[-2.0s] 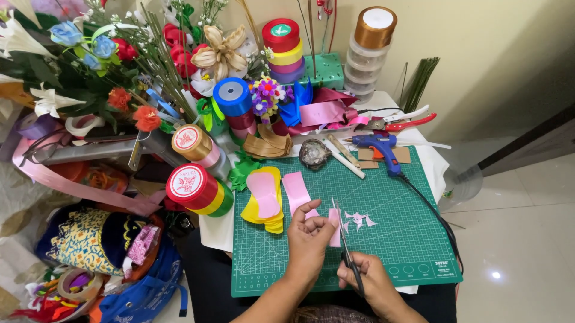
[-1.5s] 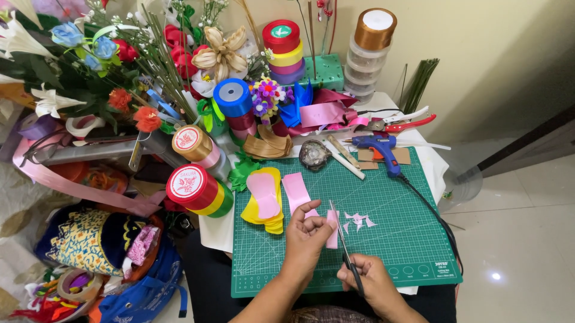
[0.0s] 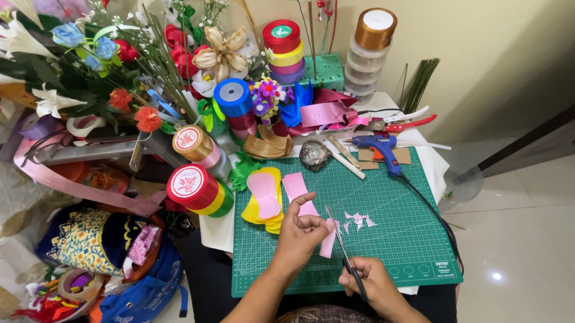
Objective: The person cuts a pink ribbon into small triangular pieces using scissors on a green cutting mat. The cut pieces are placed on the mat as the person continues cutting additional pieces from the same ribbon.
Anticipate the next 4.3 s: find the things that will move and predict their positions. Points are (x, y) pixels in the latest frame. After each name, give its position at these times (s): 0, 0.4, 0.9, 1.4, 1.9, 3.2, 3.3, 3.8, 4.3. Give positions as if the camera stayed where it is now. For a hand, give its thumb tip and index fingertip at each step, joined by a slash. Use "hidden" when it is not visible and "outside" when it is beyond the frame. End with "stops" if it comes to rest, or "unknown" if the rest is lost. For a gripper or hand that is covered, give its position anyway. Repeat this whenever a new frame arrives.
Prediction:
black-handled scissors: (345, 253) (345, 255) (349, 252) (353, 250) (354, 250) (378, 230) stops
pink ribbon piece: (329, 239) (326, 240) (332, 243) (334, 240) (334, 240) (347, 237) (350, 232) (275, 198) (265, 194)
left hand: (331, 225)/(315, 196) (329, 223)/(312, 195) (339, 227)/(323, 193) (342, 225)/(329, 191) (341, 226)/(329, 191) (343, 228)/(338, 207) (343, 235)/(338, 213) (271, 199)/(256, 178) (257, 194)/(245, 168)
right hand: (338, 275)/(345, 284) (338, 277)/(346, 285) (344, 275)/(349, 282) (347, 273)/(357, 285) (347, 272)/(357, 285) (350, 249)/(358, 243) (353, 246)/(361, 240) (353, 248)/(356, 243) (354, 249)/(356, 242)

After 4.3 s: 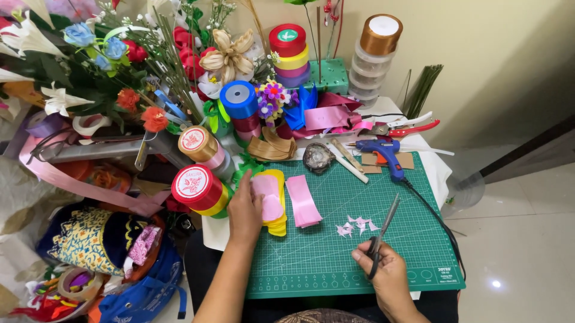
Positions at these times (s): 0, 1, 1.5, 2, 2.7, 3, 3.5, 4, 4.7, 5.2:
black-handled scissors: (379, 239) (378, 237) (379, 240) (382, 258) (378, 242) (376, 241) (376, 239) (369, 236) (365, 236) (375, 237)
pink ribbon piece: (303, 200) (305, 201) (351, 224) (351, 244) (352, 244) (350, 245) (346, 243) (343, 240) (342, 239) (338, 237)
left hand: (260, 197)/(248, 171) (304, 215)/(300, 193) (340, 241)/(339, 214) (339, 236)/(350, 242) (353, 247)/(352, 242) (347, 241)/(346, 247) (342, 238)/(342, 243) (338, 235)/(338, 241) (336, 235)/(336, 243) (332, 233)/(335, 242)
right hand: (356, 254)/(358, 247) (356, 251)/(359, 248) (349, 247)/(353, 231) (353, 259)/(363, 254) (353, 249)/(362, 244) (351, 249)/(361, 245) (350, 252)/(361, 242) (343, 251)/(352, 249) (338, 254)/(347, 251) (347, 250)/(355, 246)

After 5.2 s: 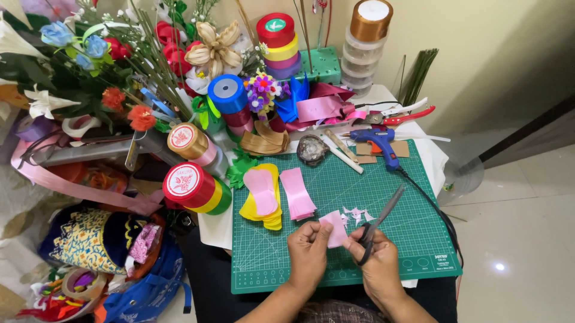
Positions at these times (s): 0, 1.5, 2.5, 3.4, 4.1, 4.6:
black-handled scissors: (374, 227) (349, 271) (354, 267) (389, 230) (364, 224) (367, 219)
pink ribbon piece: (333, 229) (335, 230) (333, 230) (349, 266) (340, 260) (339, 243)
left hand: (330, 224)/(333, 233) (335, 228)/(334, 217) (339, 234)/(326, 212) (347, 270)/(356, 228) (346, 258)/(332, 209) (341, 237)/(321, 202)
right hand: (345, 240)/(353, 236) (346, 250)/(347, 245) (346, 252)/(348, 248) (358, 257)/(357, 245) (347, 250)/(350, 242) (344, 235)/(352, 232)

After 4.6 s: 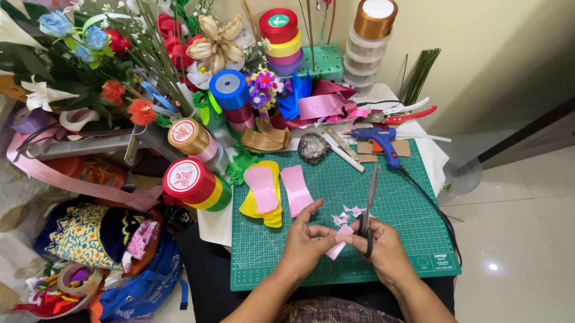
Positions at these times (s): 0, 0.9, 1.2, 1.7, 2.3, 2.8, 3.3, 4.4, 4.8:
black-handled scissors: (367, 218) (371, 219) (372, 214) (369, 215) (354, 248) (353, 246) (353, 245) (356, 250) (358, 252)
pink ribbon piece: (339, 242) (342, 240) (342, 242) (341, 235) (342, 225) (341, 227) (340, 226) (340, 238) (338, 239)
left hand: (341, 236)/(321, 201) (345, 235)/(322, 200) (343, 235)/(329, 206) (342, 228)/(327, 201) (341, 219)/(323, 195) (340, 220)/(323, 199) (339, 219)/(322, 199) (344, 222)/(327, 196) (343, 224)/(329, 196)
right hand: (343, 234)/(352, 231) (347, 231)/(355, 224) (348, 232)/(355, 225) (349, 236)/(354, 232) (346, 269)/(344, 269) (345, 266)/(348, 278) (344, 264)/(351, 274) (349, 273)/(355, 281) (351, 275)/(361, 283)

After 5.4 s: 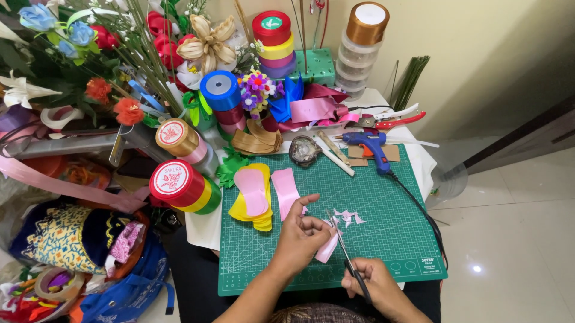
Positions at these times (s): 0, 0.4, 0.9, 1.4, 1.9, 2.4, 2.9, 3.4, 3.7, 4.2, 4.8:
black-handled scissors: (346, 254) (345, 253) (346, 254) (366, 235) (368, 227) (373, 232) stops
pink ribbon piece: (327, 246) (325, 246) (324, 246) (333, 244) (334, 237) (311, 221) (253, 188) stops
left hand: (334, 230)/(320, 198) (332, 230)/(318, 198) (331, 230)/(319, 198) (334, 229)/(325, 201) (326, 228)/(323, 206) (307, 220)/(296, 213) (244, 192)/(245, 176) (289, 207)/(289, 190) (291, 212)/(303, 197) (285, 206)/(286, 183) (293, 215)/(287, 183)
right hand: (340, 278)/(347, 285) (340, 277)/(350, 286) (340, 277)/(353, 287) (347, 254)/(346, 251) (342, 244)/(348, 241) (348, 242)/(351, 237) stops

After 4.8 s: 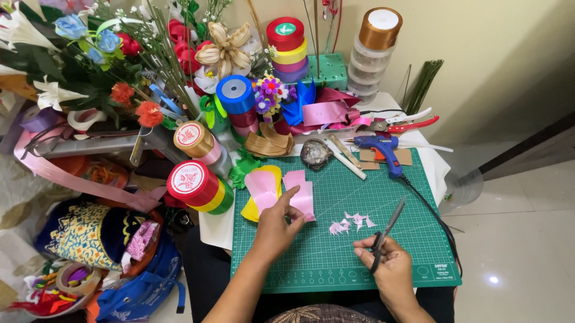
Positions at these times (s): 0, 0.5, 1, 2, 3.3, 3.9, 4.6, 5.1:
black-handled scissors: (383, 237) (382, 235) (392, 240) (375, 235) (377, 226) (377, 226) (386, 225) (388, 226)
pink ribbon piece: (301, 199) (313, 195) (348, 227) (343, 242) (343, 244) (344, 246) (346, 238) (349, 237)
left hand: (305, 218)/(298, 186) (315, 216)/(316, 196) (331, 238)/(345, 258) (344, 244)/(342, 243) (341, 244)/(342, 247) (342, 244)/(341, 250) (349, 252)/(337, 232) (343, 245)/(339, 240)
right hand: (357, 250)/(361, 244) (353, 243)/(357, 230) (359, 239)/(365, 237) (351, 241)/(360, 237) (351, 239)/(359, 237) (350, 239)/(359, 236) (356, 232)/(366, 232) (359, 232)/(369, 232)

